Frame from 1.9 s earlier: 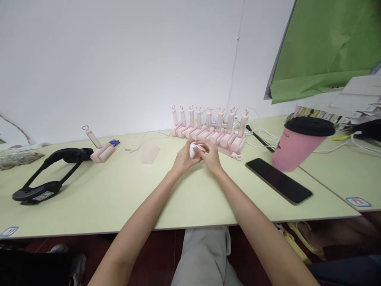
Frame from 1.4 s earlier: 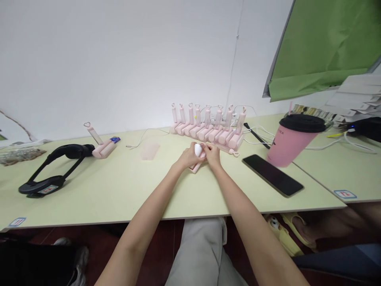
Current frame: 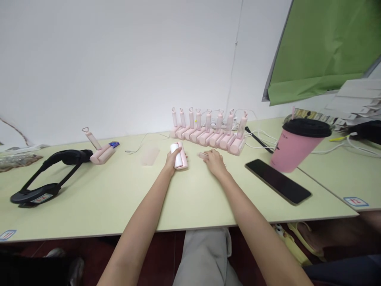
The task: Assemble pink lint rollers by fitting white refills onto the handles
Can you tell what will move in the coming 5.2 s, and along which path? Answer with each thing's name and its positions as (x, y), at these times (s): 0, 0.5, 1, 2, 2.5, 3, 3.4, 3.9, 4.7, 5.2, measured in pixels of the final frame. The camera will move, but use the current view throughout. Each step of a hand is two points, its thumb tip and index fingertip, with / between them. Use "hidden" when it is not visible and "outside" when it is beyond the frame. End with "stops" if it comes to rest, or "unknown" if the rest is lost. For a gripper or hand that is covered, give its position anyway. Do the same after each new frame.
pink lint roller: (179, 156) (178, 158) (181, 160) (187, 163) (181, 159) (185, 154) (187, 159) (188, 155) (166, 144) (166, 137)
pink lint roller handle: (205, 156) (194, 156) (197, 159) (202, 164) (197, 160) (202, 157) (201, 160) (203, 157) (161, 131) (166, 126)
translucent pink roller cover: (150, 156) (150, 156) (150, 156) (150, 156) (161, 152) (178, 153) (185, 156) (186, 154) (165, 146) (167, 142)
left hand: (182, 148)/(181, 149) (181, 148)/(181, 150) (187, 150)/(185, 151) (186, 148)/(189, 149) (158, 148)/(157, 148) (175, 147)/(178, 147) (186, 153)/(186, 150) (191, 159)/(184, 143) (167, 145)/(162, 144) (144, 140)/(138, 138)
right hand: (206, 159)/(204, 153) (197, 157)/(193, 153) (196, 162)/(199, 158) (200, 166)/(202, 166) (195, 162)/(197, 161) (200, 157)/(199, 157) (198, 160)/(200, 161) (199, 158)/(204, 155) (198, 162)/(194, 163) (199, 159)/(195, 161)

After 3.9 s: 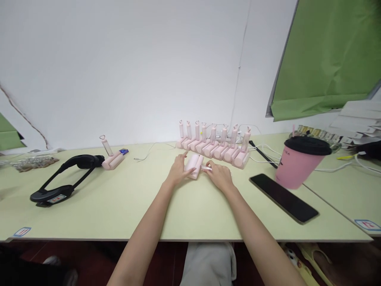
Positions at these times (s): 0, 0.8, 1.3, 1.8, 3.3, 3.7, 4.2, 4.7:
pink lint roller: (194, 166) (174, 154) (174, 149) stops
pink lint roller handle: (207, 168) (168, 142) (173, 137) stops
translucent pink roller cover: (191, 164) (171, 156) (174, 152) (174, 152) hidden hidden hidden hidden
pink lint roller frame: (113, 160) (113, 160) (113, 160) (113, 160) (189, 164) (189, 165) (192, 166) (192, 170)
pink lint roller handle: (107, 146) (107, 146) (107, 146) (107, 146) (200, 166) (200, 167) (200, 168) (199, 171)
translucent pink roller cover: (110, 160) (110, 160) (110, 160) (111, 160) (183, 163) (175, 158) (153, 163) (150, 166)
left hand: (196, 170)/(189, 154) (172, 155)/(168, 154) (152, 149)/(146, 147) (115, 161)/(105, 162) (187, 158)/(187, 148) (177, 155)/(177, 154) (154, 160)/(147, 155) (198, 165)/(190, 157)
right hand: (204, 169)/(208, 166) (202, 173)/(198, 174) (203, 170)/(199, 172) (203, 170)/(200, 173) (197, 172)/(201, 167) (198, 167)/(203, 170) (203, 166)/(206, 172) (205, 167)/(208, 173)

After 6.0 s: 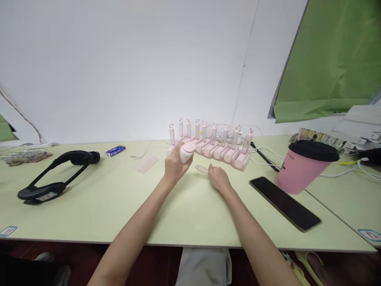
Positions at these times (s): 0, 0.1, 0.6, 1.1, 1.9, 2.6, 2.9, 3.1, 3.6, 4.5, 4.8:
pink lint roller frame: (189, 149) (182, 143) (167, 165) (168, 168) (168, 168) (168, 168) (163, 168) (174, 166) (198, 162) (198, 167) (197, 169)
pink lint roller handle: (203, 166) (204, 165) (198, 181) (199, 175) (197, 178) (198, 172) (197, 171) (196, 171) (222, 170) stops
white lint roller refill: (185, 156) (179, 151) (165, 165) (168, 165) (168, 165) (168, 165) (162, 166) (174, 163) (194, 164) (194, 168) (197, 169)
left hand: (191, 157)/(184, 144) (184, 153)/(177, 141) (186, 165)/(181, 151) (192, 172)/(191, 172) (193, 179)/(191, 181) (198, 173)/(195, 164) (181, 163)/(177, 154) (176, 167)/(173, 159) (195, 170)/(194, 160) (199, 173)/(195, 165) (200, 174)/(198, 163)

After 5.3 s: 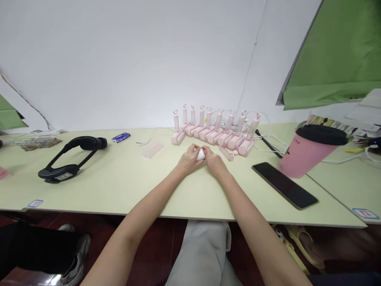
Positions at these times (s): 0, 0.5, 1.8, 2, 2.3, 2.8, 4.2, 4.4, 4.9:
pink lint roller frame: (202, 154) (210, 156) (214, 150) stops
white lint roller refill: (201, 155) (199, 153) (190, 155) (190, 155) (191, 154) (191, 155) (190, 153) (191, 153) (190, 158)
left hand: (204, 159)/(203, 150) (203, 159)/(199, 146) (182, 159)/(181, 151) (183, 158)/(182, 152) (184, 158)/(182, 152) (183, 159)/(180, 151) (183, 159)/(179, 148) (187, 160)/(186, 145) (191, 163)/(191, 152)
right hand: (204, 153)/(202, 149) (210, 152)/(209, 143) (200, 158)/(200, 154) (200, 158)/(202, 155) (201, 157)/(204, 152) (200, 159)/(202, 153) (200, 160)/(200, 153) (196, 163)/(195, 153) (197, 162)/(192, 156)

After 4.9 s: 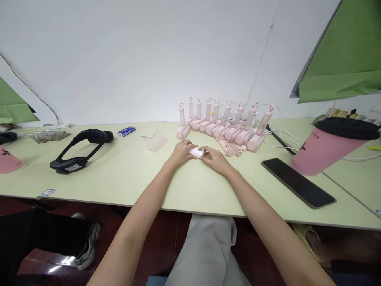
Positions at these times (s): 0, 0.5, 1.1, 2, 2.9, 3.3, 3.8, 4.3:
round pink end cap: (204, 155) (205, 155) (207, 155) hidden hidden (215, 152) (215, 152) (211, 153)
left hand: (198, 158)/(198, 146) (198, 158)/(198, 147) (195, 156)/(195, 146) (194, 153)/(190, 142) (185, 152)/(181, 145) (176, 138)/(175, 137) (182, 142)/(182, 140) (207, 158)/(207, 147)
right hand: (204, 157)/(198, 150) (205, 156)/(199, 150) (206, 157)/(201, 148) (204, 157)/(201, 146) (205, 155)/(203, 142) (224, 147)/(216, 141) (220, 148)/(216, 142) (212, 154)/(208, 150)

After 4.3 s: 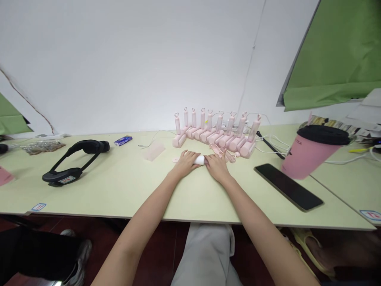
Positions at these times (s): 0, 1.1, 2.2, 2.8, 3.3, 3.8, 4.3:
white lint roller refill: (198, 160) (199, 160) (206, 153) (208, 150) (205, 151) (202, 145) (182, 150)
round pink end cap: (206, 160) (201, 151) (215, 149) (217, 150) (213, 151) (212, 150) (192, 152)
round pink end cap: (176, 160) (176, 160) (178, 158) (198, 150) (197, 151) (192, 141) (172, 149)
left hand: (202, 166)/(201, 155) (202, 158)/(201, 148) (182, 160)/(182, 155) (203, 154)/(196, 147) (201, 154)/(198, 148) (198, 153)/(195, 139) (177, 151)/(173, 147)
right hand: (207, 162)/(203, 158) (202, 154)/(201, 144) (212, 147)/(216, 149) (215, 147)/(215, 147) (212, 148)/(211, 147) (208, 150)/(204, 152) (208, 155)/(207, 148)

